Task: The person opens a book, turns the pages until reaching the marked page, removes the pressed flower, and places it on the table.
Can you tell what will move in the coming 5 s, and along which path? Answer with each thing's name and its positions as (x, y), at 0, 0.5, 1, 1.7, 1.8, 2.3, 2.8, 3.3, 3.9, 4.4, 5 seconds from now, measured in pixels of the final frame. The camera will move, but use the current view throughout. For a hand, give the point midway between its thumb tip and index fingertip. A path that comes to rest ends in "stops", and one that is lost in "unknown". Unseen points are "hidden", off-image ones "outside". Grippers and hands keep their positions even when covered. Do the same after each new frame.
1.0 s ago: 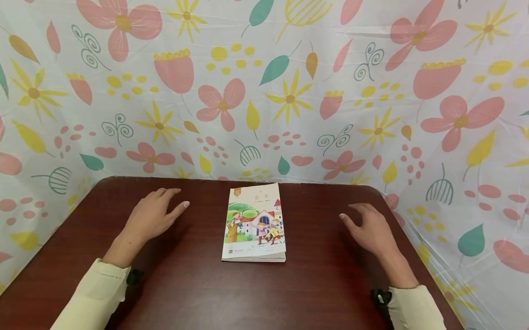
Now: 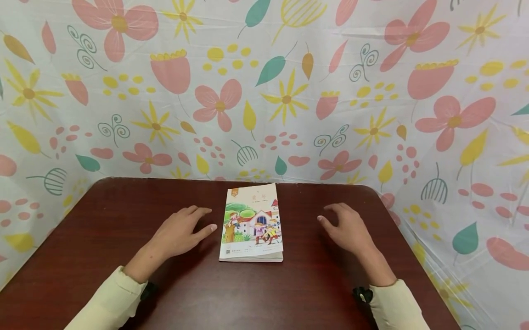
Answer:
illustrated paperback book: (251, 223) (251, 223) (251, 223) (251, 223) (251, 223) (250, 221) (248, 222) (246, 222) (240, 220) (232, 220) (229, 222)
left hand: (221, 219) (229, 229) (234, 234) (235, 235) (235, 235) (236, 235) (240, 222) (236, 205) (217, 194) (198, 197) (204, 221)
right hand: (331, 213) (315, 218) (305, 219) (288, 217) (286, 218) (281, 215) (268, 212) (244, 216) (221, 239) (232, 240) (251, 243)

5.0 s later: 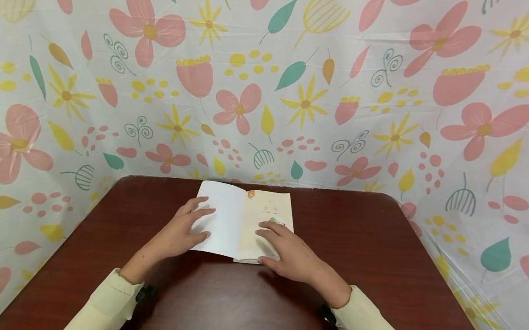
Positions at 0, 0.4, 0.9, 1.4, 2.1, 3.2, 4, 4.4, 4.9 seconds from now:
left hand: (220, 222) (220, 229) (220, 232) (219, 233) (218, 229) (212, 214) (218, 231) stops
right hand: (266, 246) (270, 250) (274, 256) (282, 252) (265, 222) (241, 261) (261, 252) (265, 256) (274, 246)

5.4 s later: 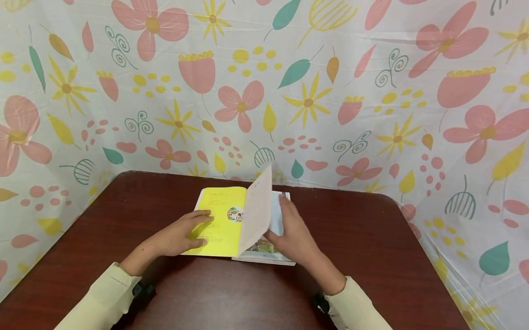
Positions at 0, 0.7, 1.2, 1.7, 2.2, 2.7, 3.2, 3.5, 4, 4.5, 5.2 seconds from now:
left hand: (218, 229) (206, 201) (214, 213) (219, 230) (219, 231) unknown
right hand: (276, 212) (245, 251) (243, 260) (258, 255) (266, 256) (271, 251) (272, 249) (279, 243) (280, 216) (252, 242) (247, 258)

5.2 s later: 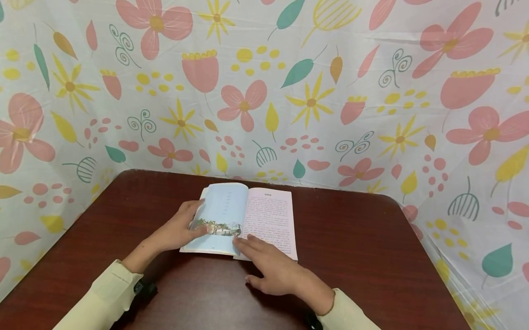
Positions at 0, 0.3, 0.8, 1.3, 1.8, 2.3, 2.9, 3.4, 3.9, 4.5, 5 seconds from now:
left hand: (216, 214) (219, 228) unknown
right hand: (249, 257) (261, 250) (270, 252) (275, 240) (281, 213) (255, 237) (244, 260) (251, 256) (269, 252) (274, 254) (276, 227)

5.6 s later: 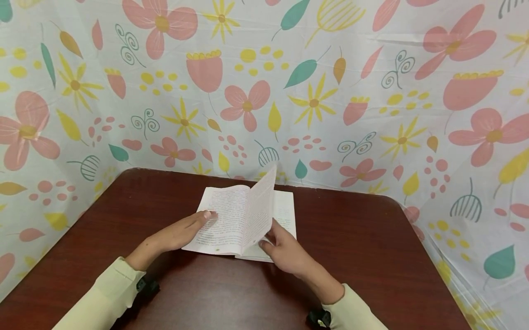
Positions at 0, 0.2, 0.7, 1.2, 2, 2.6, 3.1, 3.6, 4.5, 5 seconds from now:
left hand: (221, 215) (218, 209) (207, 195) (219, 212) (220, 230) stops
right hand: (266, 224) (260, 233) (251, 247) (248, 256) (268, 253) (275, 254) (280, 247) (280, 217) (251, 250) (249, 265)

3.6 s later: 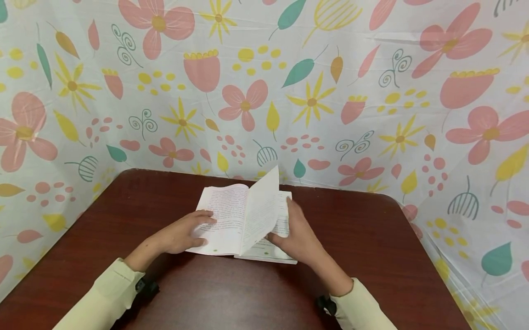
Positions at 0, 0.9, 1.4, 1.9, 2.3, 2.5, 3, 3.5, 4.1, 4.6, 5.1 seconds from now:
right hand: (278, 216) (250, 249) (248, 264) (260, 254) (273, 252) (275, 252) (284, 250) (291, 234) (276, 226) (263, 240) (253, 255)

